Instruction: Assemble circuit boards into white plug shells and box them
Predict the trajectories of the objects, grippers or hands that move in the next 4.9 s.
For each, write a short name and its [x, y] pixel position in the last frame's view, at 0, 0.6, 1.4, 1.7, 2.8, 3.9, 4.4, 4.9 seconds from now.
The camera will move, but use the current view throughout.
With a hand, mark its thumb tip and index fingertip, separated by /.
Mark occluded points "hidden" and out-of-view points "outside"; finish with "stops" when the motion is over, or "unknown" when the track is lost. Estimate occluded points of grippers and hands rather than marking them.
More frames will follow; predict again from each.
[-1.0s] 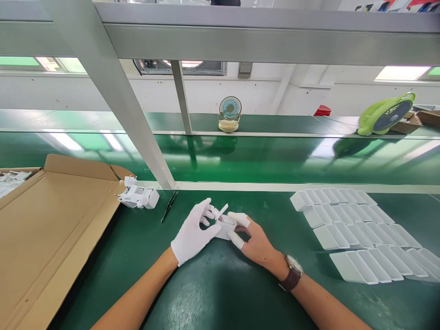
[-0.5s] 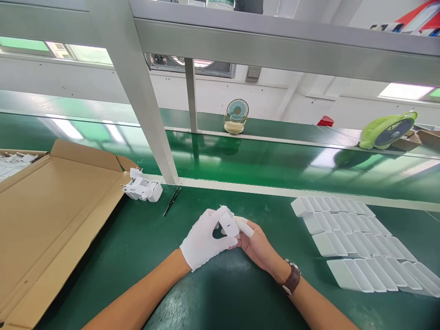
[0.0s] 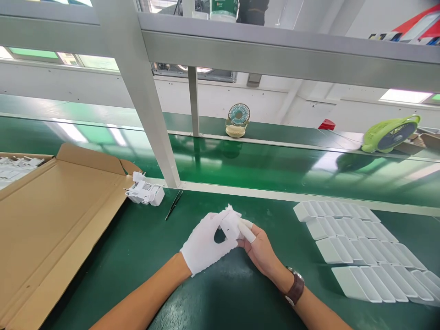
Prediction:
white plug shell with circuit board and cap: [230, 224] [215, 220] [159, 222] [136, 223] [157, 200] [164, 196] stops
left hand: [230, 240]/[233, 217] [221, 230]/[215, 218] unknown
right hand: [240, 225]/[231, 219] [238, 242]/[230, 228] [236, 248]/[225, 243] [236, 248]/[225, 242] [238, 247]/[228, 244] [236, 246]/[228, 243] [233, 246]/[234, 242] [237, 247]/[237, 247]

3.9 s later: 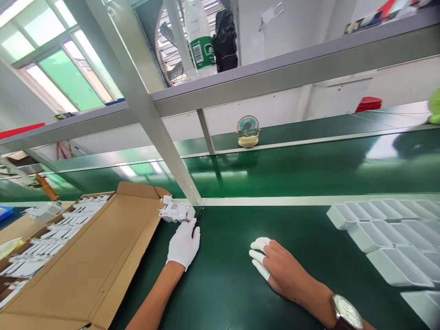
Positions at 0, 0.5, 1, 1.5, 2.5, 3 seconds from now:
empty white plug shell: [338, 216] [338, 216] [336, 209] [286, 190] [236, 226] [237, 227]
left hand: [195, 227]/[194, 220] [222, 227]/[215, 214] [339, 227]/[346, 212] [297, 195]/[287, 198] [234, 236]/[237, 240] [240, 242]/[231, 210]
right hand: [258, 259]/[250, 256] [254, 259]/[257, 255] [258, 260]/[259, 260] [258, 255]/[262, 251] [262, 231]/[262, 231] [259, 238]/[252, 229]

